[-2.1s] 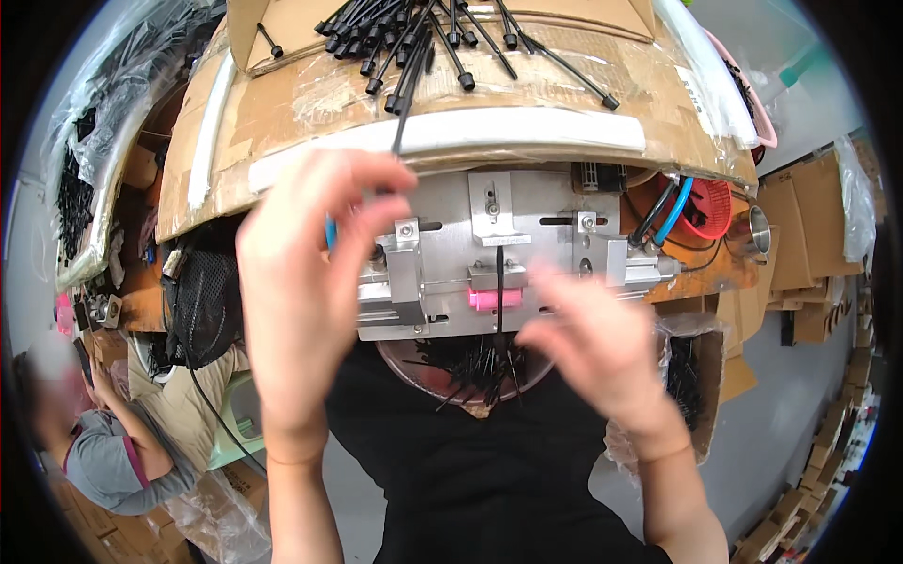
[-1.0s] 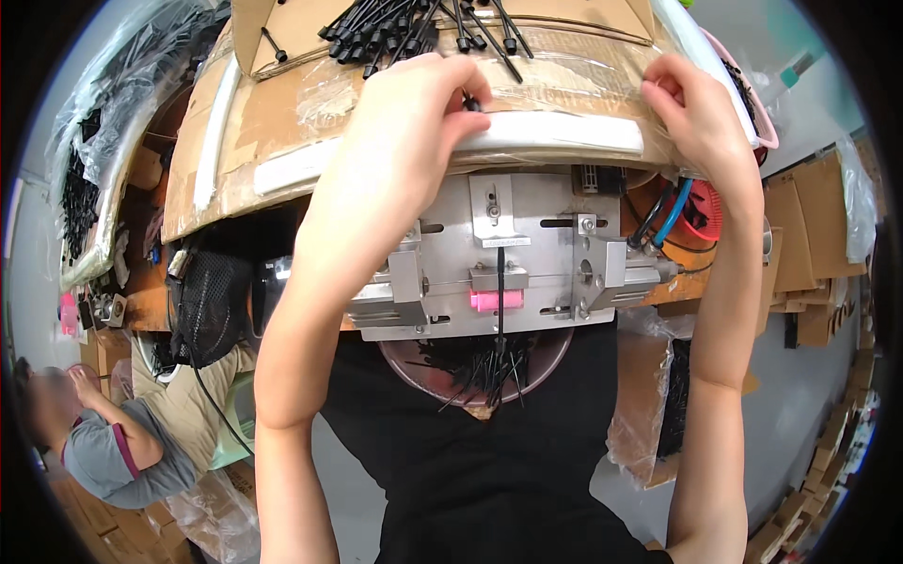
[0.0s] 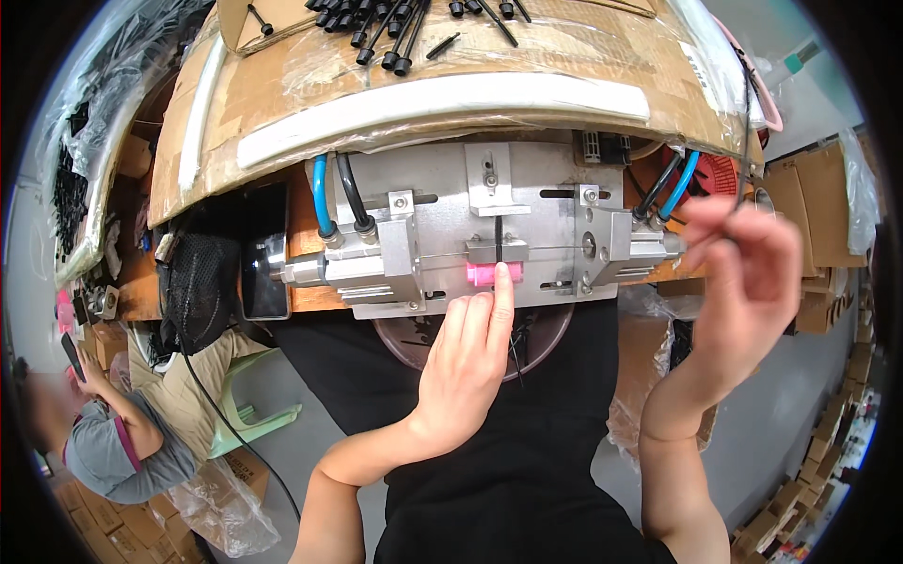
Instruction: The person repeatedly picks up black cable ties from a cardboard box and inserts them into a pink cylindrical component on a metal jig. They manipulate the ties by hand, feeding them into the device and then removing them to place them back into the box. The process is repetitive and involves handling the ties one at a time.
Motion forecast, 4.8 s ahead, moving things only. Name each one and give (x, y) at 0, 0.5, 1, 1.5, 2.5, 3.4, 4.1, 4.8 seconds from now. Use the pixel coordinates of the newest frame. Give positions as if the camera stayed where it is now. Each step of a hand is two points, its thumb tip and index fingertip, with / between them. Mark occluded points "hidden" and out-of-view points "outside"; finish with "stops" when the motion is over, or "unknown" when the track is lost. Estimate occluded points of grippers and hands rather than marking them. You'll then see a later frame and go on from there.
black cable tie: (745, 144) (496, 267) hidden hidden hidden hidden hidden hidden
black cable tie: hidden hidden (413, 47) (446, 40) (491, 237) hidden hidden hidden
black cable tie: hidden hidden hidden hidden (389, 45) (404, 55) (498, 245) hidden
black cable tie: hidden hidden hidden hidden (459, 8) (464, 3) (742, 67) (500, 270)
left hand: (482, 330)/(503, 265) (457, 353)/(439, 281) (411, 60)/(419, 33) (404, 12)/outside (488, 328)/(509, 246) (358, 119)/(382, 83) (481, 330)/(502, 262) (391, 240)/(398, 137)
right hand: (706, 237)/(733, 204) (496, 329)/(496, 274) outside outside (551, 323)/(575, 273) (495, 21)/(480, 10) (760, 173)/(753, 137) (507, 341)/(509, 269)

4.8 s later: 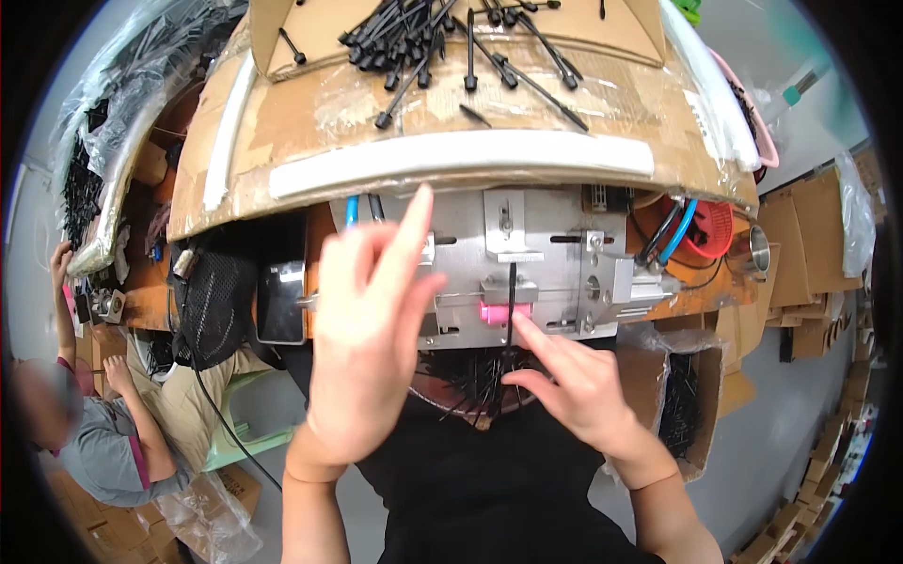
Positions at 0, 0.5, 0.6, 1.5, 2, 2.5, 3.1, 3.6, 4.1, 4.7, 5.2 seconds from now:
black cable tie: (405, 89) (429, 63) (420, 109) (510, 308) hidden hidden hidden hidden hidden hidden hidden
black cable tie: (540, 92) (537, 94) (507, 69) (552, 308) (501, 312) hidden hidden hidden hidden hidden hidden
black cable tie: hidden hidden hidden (380, 97) (377, 107) (518, 295) (511, 324) hidden hidden hidden hidden
black cable tie: hidden hidden hidden (488, 64) (488, 64) (647, 103) (526, 319) (506, 309) hidden hidden hidden
black cable tie: hidden hidden hidden hidden hidden hidden hidden (401, 99) (417, 83) (512, 286) hidden
black cable tie: hidden hidden hidden hidden hidden hidden hidden hidden hidden (752, 135) (507, 300)
black cable tie: hidden hidden hidden hidden hidden hidden hidden hidden (546, 99) (546, 99) (478, 112)
left hand: (413, 281)/(428, 188) (424, 107)/(450, 24) (410, 163)/(433, 57) (453, 311)/(473, 245) (350, 160)/(357, 140) (498, 376)/(516, 318) (401, 132)/(429, 87) (385, 149)/(384, 132) (417, 129)/(440, 34) (499, 362)/(514, 305) (428, 91)/(447, 76)
right hand: (514, 375)/(519, 309) (504, 81)/(523, 66) (513, 82)/(535, 70) (537, 368)/(551, 318) (518, 325)/(517, 263) (643, 90)/(620, 72) (517, 374)/(529, 330) (545, 245)/(570, 192) outside (759, 215)/(744, 180) (499, 363)/(501, 311)

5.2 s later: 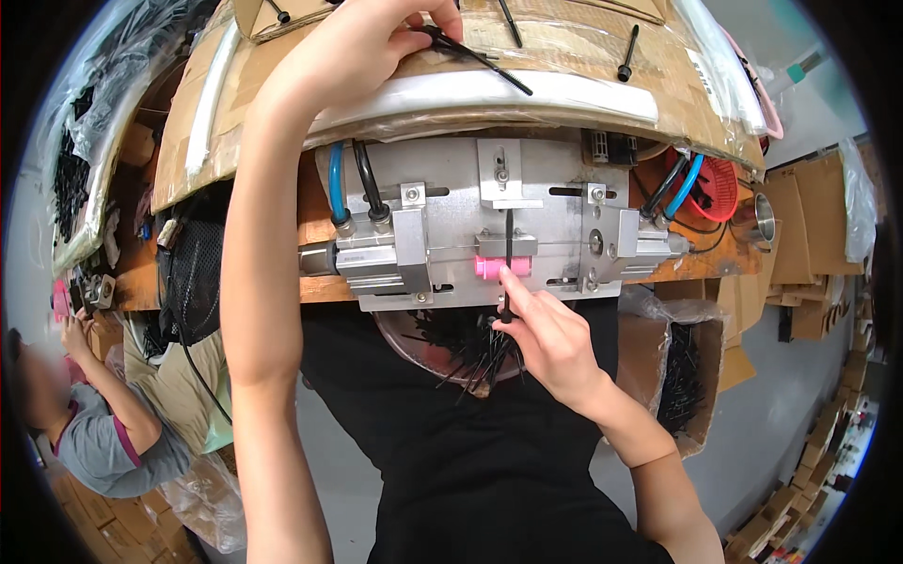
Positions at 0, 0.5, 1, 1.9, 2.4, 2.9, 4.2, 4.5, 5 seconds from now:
black cable tie: (480, 59) (425, 170) (511, 243) hidden hidden hidden hidden hidden hidden
black cable tie: (629, 52) (637, 71) (619, 67) (516, 256) hidden hidden hidden hidden hidden
black cable tie: hidden hidden hidden hidden hidden outside (512, 241) (511, 253) hidden
black cable tie: hidden hidden hidden hidden hidden outside (747, 86) (557, 260) (515, 258)
left hand: (429, 41)/(448, 26) (429, 277)/(440, 216) (502, 322)/(516, 260) (471, 339)/(456, 268) (413, 297)/(398, 221) (467, 25)/(461, 10) (493, 328)/(513, 263) (489, 336)/(503, 264) (413, 263)/(437, 167)
right hand: (500, 324)/(503, 267) (644, 59)/(631, 31) (635, 77)/(630, 63) (505, 327)/(511, 277) (481, 72)/(465, 68) outside (763, 174)/(756, 141) (536, 323)/(559, 265) (506, 332)/(516, 264)

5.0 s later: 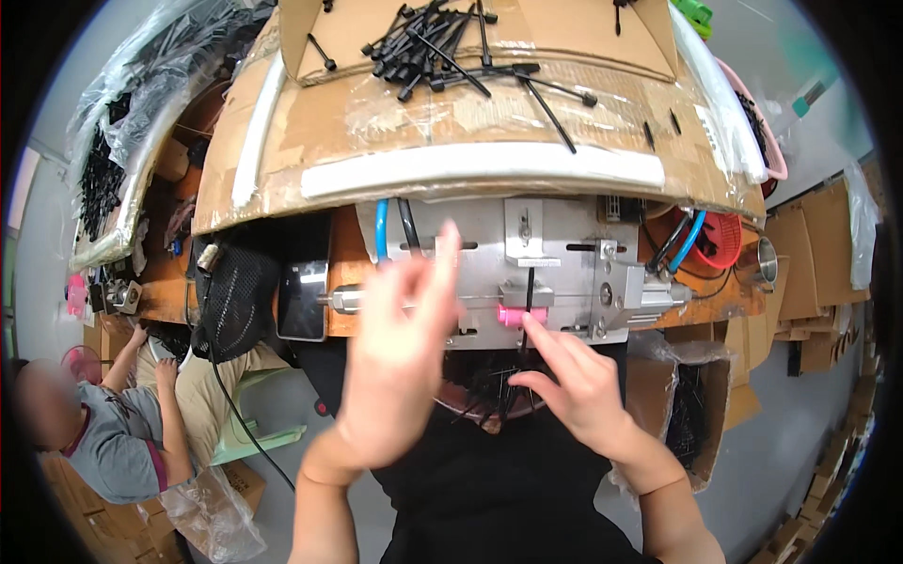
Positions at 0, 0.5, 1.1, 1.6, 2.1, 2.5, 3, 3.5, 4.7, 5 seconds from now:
black cable tie: hidden hidden (520, 291) (524, 308) hidden hidden hidden hidden hidden hidden
black cable tie: (559, 87) (547, 91) (715, 172) (572, 311) (529, 310) hidden hidden hidden hidden hidden
black cable tie: hidden hidden hidden hidden hidden (422, 31) (478, 266) (523, 292) hidden hidden
black cable tie: (549, 113) (549, 113) (549, 113) (549, 113) (549, 113) (570, 119) (718, 147) (741, 214) hidden hidden
black cable tie: hidden hidden hidden hidden hidden hidden hidden hidden (445, 110) (452, 52)
left hand: (436, 313)/(462, 230) (388, 72)/(405, 54) (524, 362)/(523, 310) (518, 369)/(513, 307) (417, 250)/(428, 173) (428, 39)/(439, 27) (470, 353)/(484, 297) (522, 364)/(531, 307) (442, 117)/(450, 95) (430, 68)/(445, 53)
right hand: (518, 374)/(528, 314) (583, 100)/(583, 85) (758, 247)/(733, 196) (549, 367)/(570, 322) (523, 374)/(537, 313) (537, 91)/(559, 84) (748, 181)/(715, 133) (712, 295)/(729, 267) (531, 77)/(515, 63) (545, 98)/(545, 92)

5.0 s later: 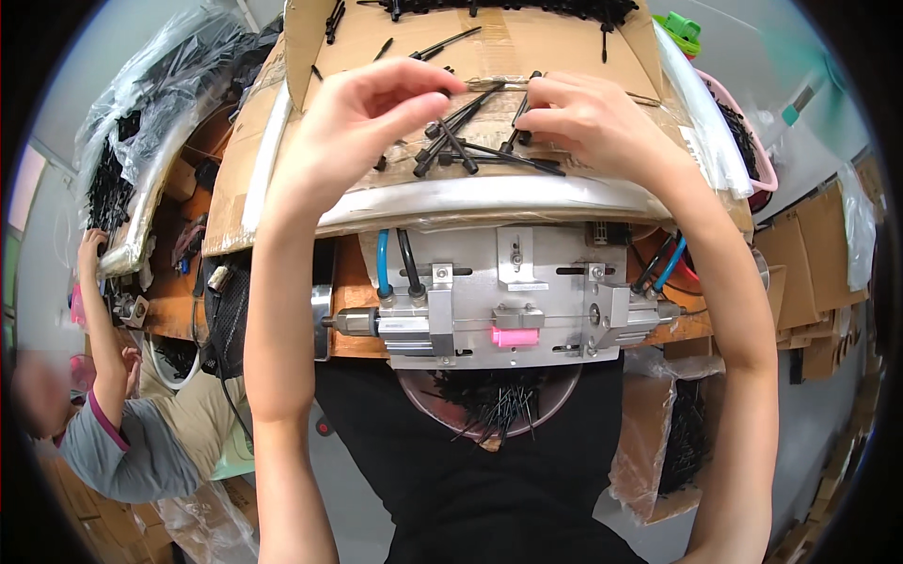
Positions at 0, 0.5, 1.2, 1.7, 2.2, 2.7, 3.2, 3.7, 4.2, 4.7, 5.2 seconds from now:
black cable tie: (459, 92) (514, 319) (523, 336) hidden hidden hidden hidden hidden hidden hidden hidden
black cable tie: (523, 113) (535, 216) (538, 337) (538, 334) (519, 331) hidden hidden hidden hidden hidden hidden
black cable tie: hidden (450, 136) (450, 136) (463, 148) (437, 213) (522, 314) (519, 354) hidden hidden hidden hidden
black cable tie: hidden (517, 123) (517, 123) (517, 123) (517, 123) (533, 236) (539, 337) (519, 352) hidden hidden hidden
black cable tie: hidden hidden hidden hidden hidden hidden hidden (475, 144) (414, 173) (524, 314) (523, 332)
black cable tie: hidden (509, 158) (509, 158) (509, 158) (509, 158) (509, 158) (509, 158) (509, 158) (463, 150) (716, 176) (559, 329)
left hand: (439, 108)/(452, 93) (507, 390)/(522, 338) (484, 196)/(483, 163) (472, 161)/(463, 144) (432, 295)/(440, 258) (500, 389)/(522, 334) (489, 347)/(513, 289) (460, 134)/(474, 121) (377, 229)/(393, 208) (511, 382)/(529, 330) (509, 388)/(513, 329)
right hand: (544, 132)/(543, 127) (718, 62)/(682, 46) (535, 391)/(539, 352) (533, 391)/(537, 349) (560, 252)/(540, 207) (637, 65)/(623, 54) (527, 393)/(540, 346) (588, 292)/(591, 266) (488, 144)/(483, 129) (735, 264)/(719, 180) (551, 381)/(553, 356)

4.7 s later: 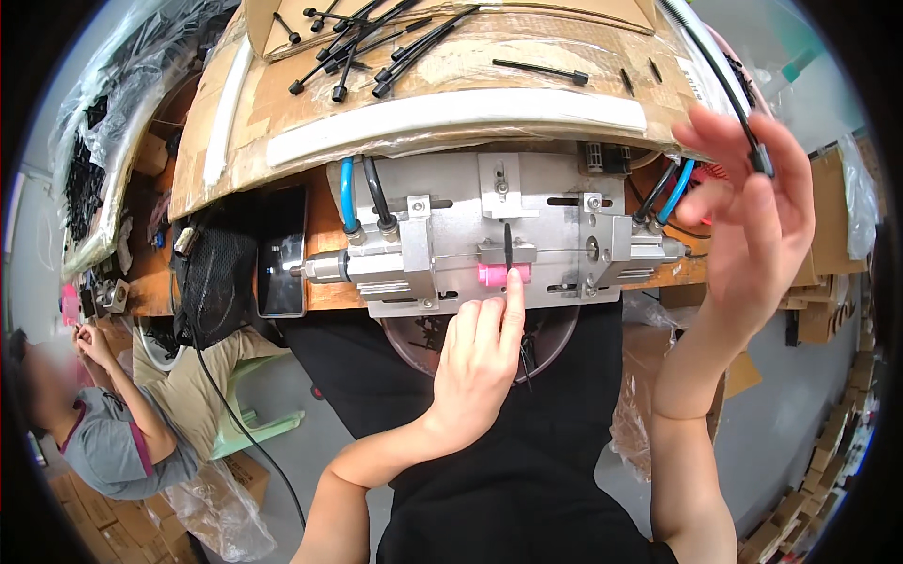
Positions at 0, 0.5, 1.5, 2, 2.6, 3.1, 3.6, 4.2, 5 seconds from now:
black cable tie: (508, 254) (507, 273) hidden hidden hidden hidden hidden hidden hidden
black cable tie: (722, 80) (548, 268) hidden hidden hidden hidden hidden hidden hidden
black cable tie: (540, 70) (540, 70) (617, 61) (618, 53) stops
black cable tie: (322, 63) (322, 63) (323, 68) (327, 54) (288, 98) stops
black cable tie: hidden hidden hidden hidden (446, 38) (376, 69) (482, 261) (499, 251) (489, 255)
left hand: (498, 330)/(514, 271) (496, 337)/(495, 269) (320, 90)/(321, 67) (333, 86)/(330, 60) (406, 61)/(420, 43) (344, 128)/(349, 89) (502, 350)/(485, 276) (493, 331)/(498, 260) (478, 335)/(487, 270)
right hand: (755, 182)/(724, 92) (543, 328)/(543, 298) (636, 76)/(640, 69) (478, 4)/outside (468, 4)/outside outside outside (558, 311)/(577, 263) (546, 331)/(573, 265)

